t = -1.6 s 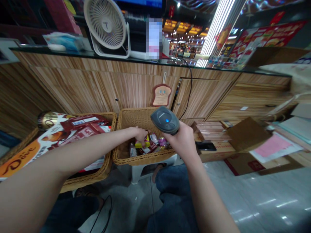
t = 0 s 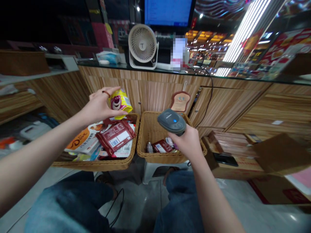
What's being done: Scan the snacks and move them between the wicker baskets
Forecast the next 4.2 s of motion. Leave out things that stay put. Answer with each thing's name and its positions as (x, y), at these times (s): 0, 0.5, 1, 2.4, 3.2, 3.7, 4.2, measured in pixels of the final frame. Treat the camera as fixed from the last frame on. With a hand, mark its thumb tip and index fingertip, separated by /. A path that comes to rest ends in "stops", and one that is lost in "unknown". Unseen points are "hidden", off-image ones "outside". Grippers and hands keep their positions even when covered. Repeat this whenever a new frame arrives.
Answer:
gray barcode scanner: (172, 122) (171, 123) (190, 125) (195, 127) (193, 126) (178, 130) (170, 128)
yellow box with pink bear: (121, 103) (95, 128) (94, 125) stops
dark red snack packet: (162, 147) (162, 147) (162, 147) (160, 143) (162, 140) (161, 123) (154, 117)
left hand: (127, 110)/(119, 87) (108, 120)/(101, 113) (153, 133)/(158, 122) (162, 139)/(161, 136) (161, 135)/(158, 133) (160, 118)/(156, 119) (153, 113)/(149, 114)
right hand: (169, 131)/(171, 132) (169, 131)/(172, 133) (185, 133)/(186, 133) (189, 134)/(189, 133) (187, 133)/(187, 132) (179, 139)/(180, 137) (169, 138)/(169, 135)

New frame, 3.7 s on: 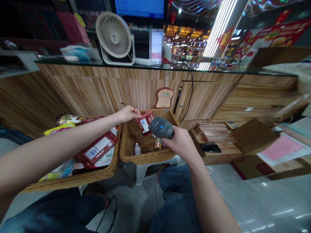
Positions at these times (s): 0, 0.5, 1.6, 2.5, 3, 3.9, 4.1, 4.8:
gray barcode scanner: (161, 128) (152, 128) (154, 127) (163, 127) (163, 127) (155, 128) (148, 133) (143, 141)
dark red snack packet: (145, 122) (135, 118) (83, 123) stops
small clear candy bottle with white label: (137, 150) (137, 150) (137, 150) (137, 150) (137, 148) (122, 134) (122, 137) (117, 139)
left hand: (144, 118)/(140, 118) (133, 114)/(130, 115) (72, 115)/(64, 117) (133, 149)/(141, 148) (137, 149)/(137, 144) (117, 130)/(116, 130) (114, 139)/(113, 137) (114, 143)/(111, 137)
right hand: (163, 138)/(164, 135) (152, 138)/(152, 135) (153, 136)/(155, 136) (162, 135)/(163, 134) (162, 136)/(163, 134) (155, 138)/(156, 136) (149, 143)/(150, 140) (142, 153)/(141, 155)

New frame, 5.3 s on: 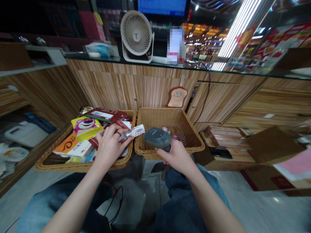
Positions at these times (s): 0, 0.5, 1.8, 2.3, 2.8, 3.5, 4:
gray barcode scanner: (157, 138) (162, 134) (190, 127) (187, 127) (184, 127) (167, 133) (164, 135)
small clear candy bottle with white label: (134, 133) (127, 115) (128, 112) stops
clear candy bottle with pink and white label: (165, 130) (165, 130) (165, 130) hidden hidden (144, 122) (143, 121)
left hand: (131, 136)/(127, 131) (127, 118)/(123, 113) unknown
right hand: (157, 149)/(157, 151) (160, 145)/(160, 147) (184, 134)/(185, 139) (183, 136)/(183, 138) (179, 135)/(180, 138) (166, 144)/(167, 145) (164, 146)/(162, 144)

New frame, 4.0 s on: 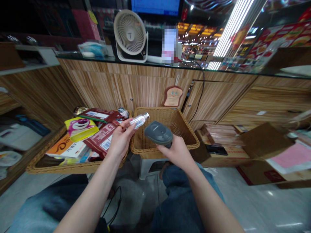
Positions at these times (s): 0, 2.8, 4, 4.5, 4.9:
gray barcode scanner: (159, 134) (184, 126) (170, 129) stops
clear candy bottle with pink and white label: (139, 121) (112, 153) stops
right hand: (159, 145)/(158, 143) (179, 134)/(178, 136) (165, 138)/(166, 141) stops

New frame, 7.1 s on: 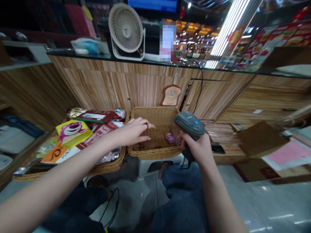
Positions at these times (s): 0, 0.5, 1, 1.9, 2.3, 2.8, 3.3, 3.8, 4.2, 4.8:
gray barcode scanner: (190, 126) (192, 129) (188, 128) (163, 131) (165, 131) (163, 133) (186, 125) (220, 159) (218, 188) (197, 182)
clear bottle of purple-pink candies: (170, 138) hidden hidden (137, 115) (94, 119) (65, 161) (61, 162) (49, 170) (59, 160) (74, 153)
right hand: (180, 132)/(182, 140) (183, 135)/(186, 142) (180, 134)/(180, 141) (159, 142)/(159, 144) (159, 141)/(160, 144) (155, 142)/(157, 147) (170, 134)/(172, 139) (191, 168)/(191, 169) (195, 193)/(190, 192) (182, 191)/(180, 192)

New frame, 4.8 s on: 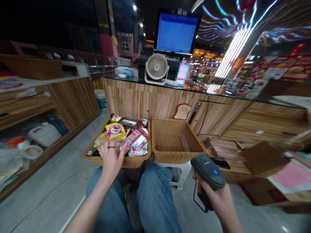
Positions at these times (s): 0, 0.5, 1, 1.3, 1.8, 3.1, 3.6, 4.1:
gray barcode scanner: (208, 173) (192, 169) (201, 173) (196, 162) (185, 154) (165, 160) (163, 159) (169, 161)
clear bottle of purple-pink candies: (125, 144) (124, 145) (124, 145) (131, 141) (127, 146) (143, 138) stops
left hand: (125, 145)/(120, 141) (159, 142)/(157, 145) (149, 146)/(149, 146) (131, 149)/(129, 145) (127, 153)/(123, 141) (140, 144)/(139, 136) (140, 144)/(139, 136) (142, 145)/(138, 135)
right hand: (198, 176)/(195, 181) (184, 173)/(181, 178) (193, 176)/(190, 180) (190, 167)/(191, 174) (181, 158)/(182, 159) (162, 168)/(163, 173) (162, 168)/(161, 171) (167, 170)/(168, 175)

